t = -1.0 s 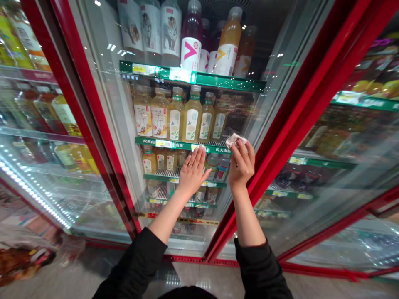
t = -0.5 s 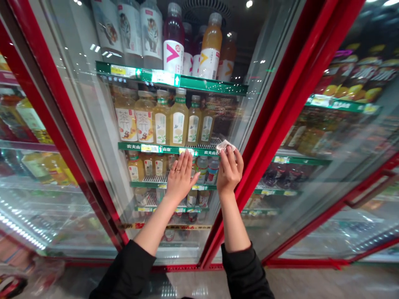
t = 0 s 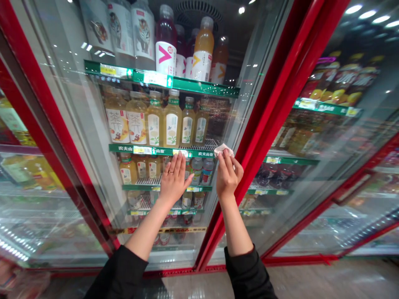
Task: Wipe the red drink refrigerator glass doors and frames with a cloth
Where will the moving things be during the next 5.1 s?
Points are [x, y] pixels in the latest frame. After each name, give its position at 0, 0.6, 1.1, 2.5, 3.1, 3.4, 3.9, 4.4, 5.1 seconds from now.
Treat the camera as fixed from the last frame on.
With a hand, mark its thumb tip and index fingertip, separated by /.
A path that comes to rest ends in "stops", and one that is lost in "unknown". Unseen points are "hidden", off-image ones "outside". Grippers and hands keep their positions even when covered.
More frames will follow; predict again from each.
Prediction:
small white cloth: [223, 150] [231, 150] [222, 161] [211, 158] [211, 160] [204, 146] [210, 146] [201, 148] [177, 148]
left hand: [192, 173]/[183, 157] [192, 173]/[183, 157] [191, 174]/[182, 156] [190, 175]/[183, 156] [179, 182]/[180, 166] [180, 183]/[179, 166] [180, 183]/[179, 165] [150, 184]/[154, 164] [155, 184]/[157, 164]
right hand: [221, 163]/[219, 153] [227, 164]/[226, 152] [223, 171]/[218, 162] [213, 167]/[205, 159] [212, 169]/[205, 162] [205, 157]/[199, 147] [210, 156]/[205, 147] [198, 157]/[197, 149] [178, 157]/[174, 150]

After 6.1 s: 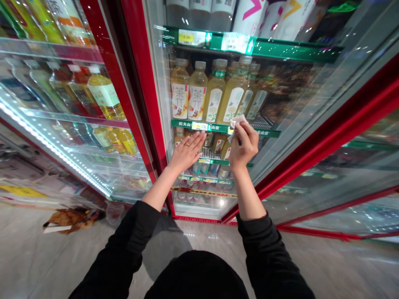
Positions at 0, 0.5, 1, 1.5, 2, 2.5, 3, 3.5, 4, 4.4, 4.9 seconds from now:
small white cloth: [238, 122] [237, 121] [230, 118] [232, 119] [216, 122] [199, 124] [193, 121] [187, 114] [178, 120] [171, 105] [178, 104]
left hand: [199, 153]/[204, 136] [201, 152]/[204, 136] [190, 151]/[196, 136] [186, 149]/[190, 134] [184, 150]/[190, 135] [179, 149]/[188, 136] [178, 149]/[189, 137] [175, 154]/[185, 147] [175, 154]/[187, 145] [177, 154]/[186, 146] [179, 154]/[186, 145]
right hand: [237, 131]/[232, 123] [238, 130]/[231, 121] [230, 128]/[226, 120] [231, 129]/[228, 120] [217, 131]/[212, 122] [204, 132]/[196, 125] [198, 129]/[190, 124] [190, 123]/[181, 116] [183, 127]/[174, 121] [174, 114]/[165, 106] [180, 106]/[175, 98]

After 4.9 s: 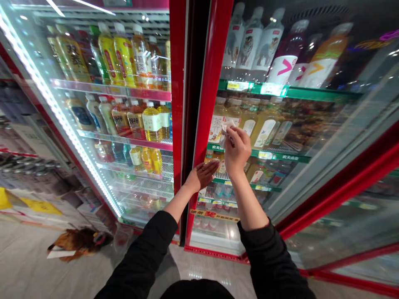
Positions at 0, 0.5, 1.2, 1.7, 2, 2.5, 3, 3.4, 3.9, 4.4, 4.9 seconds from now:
small white cloth: [226, 133] [209, 135] [206, 144] [206, 147] [206, 153] [199, 149] [204, 151] [206, 146] [207, 149] [208, 150] [212, 151]
left hand: [212, 176]/[218, 167] [212, 176]/[216, 171] [205, 167]/[205, 157] [201, 154]/[209, 146] [202, 163]/[212, 154] [198, 158]/[204, 149] [201, 159]/[208, 150] [201, 155]/[210, 146] [201, 158]/[211, 151] [201, 159]/[211, 149] [207, 161]/[217, 151]
right hand: [229, 135]/[223, 128] [215, 144]/[205, 137] [214, 155]/[205, 145] [222, 159]/[220, 143] [215, 163]/[212, 152] [217, 165]/[213, 153] [215, 166]/[213, 154] [215, 166]/[212, 153] [231, 168]/[224, 157] [232, 170]/[229, 159] [232, 171]/[229, 161]

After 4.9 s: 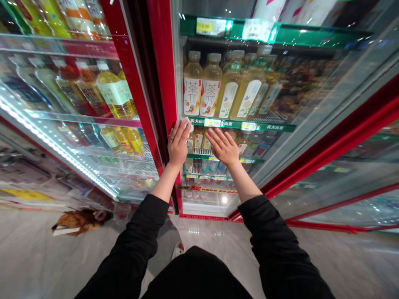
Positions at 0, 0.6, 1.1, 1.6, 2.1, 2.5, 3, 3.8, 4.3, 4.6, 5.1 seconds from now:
small white cloth: [186, 124] [203, 126] [210, 125] [219, 127] [222, 126] [216, 129] [218, 128] [231, 114] [245, 118] [256, 129] [261, 131]
left hand: [183, 136]/[190, 123] [196, 138]/[205, 125] [200, 138]/[214, 125] [209, 141]/[223, 130] [214, 141]/[226, 128] [208, 142]/[222, 129] [212, 142]/[224, 127] [221, 133]/[239, 114] [232, 133]/[256, 118] [244, 141]/[263, 127] [250, 145]/[270, 131]
right hand: [213, 145]/[207, 134] [212, 146]/[206, 134] [230, 150]/[221, 140] [230, 150]/[226, 141] [230, 150]/[226, 141] [241, 148]/[240, 137] [239, 148]/[238, 137] [250, 148]/[249, 135] [262, 149]/[262, 138] [269, 151]/[266, 141] [287, 153]/[278, 145]

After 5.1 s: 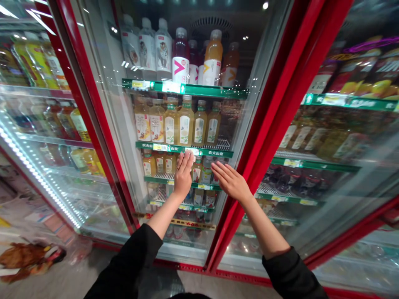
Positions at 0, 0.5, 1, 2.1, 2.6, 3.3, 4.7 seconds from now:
small white cloth: [189, 155] [190, 159] [205, 163] [235, 152] [238, 159] [228, 168] [198, 160]
left hand: [185, 168]/[191, 154] [186, 171]/[192, 157] [199, 173]/[208, 161] [224, 166]/[239, 154] [228, 173]/[243, 164] [219, 179]/[233, 169] [192, 171]/[201, 159]
right hand: [220, 177]/[208, 168] [222, 181]/[213, 171] [230, 183]/[224, 172] [241, 178]/[247, 163] [245, 179]/[244, 163] [248, 180]/[244, 164] [213, 179]/[212, 161]

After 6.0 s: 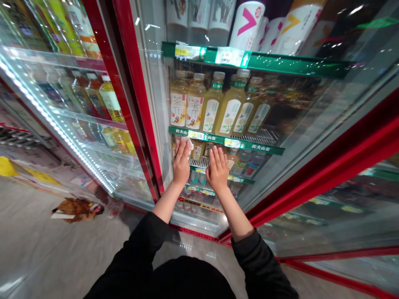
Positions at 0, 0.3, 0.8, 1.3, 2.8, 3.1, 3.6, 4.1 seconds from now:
small white cloth: [188, 144] [187, 142] [171, 139] [169, 139] [191, 145] [194, 152] [206, 156] [217, 162]
left hand: [185, 156]/[190, 144] [181, 154]/[186, 143] [167, 150]/[170, 137] [166, 151]/[170, 139] [186, 157]/[190, 143] [192, 162]/[195, 149] [206, 166]/[206, 153] [214, 172]/[217, 159]
right hand: [209, 166]/[207, 149] [195, 164]/[192, 149] [191, 164]/[189, 150] [191, 166]/[190, 153] [211, 178]/[206, 164] [217, 178]/[215, 163] [229, 179]/[227, 163] [242, 182]/[241, 165]

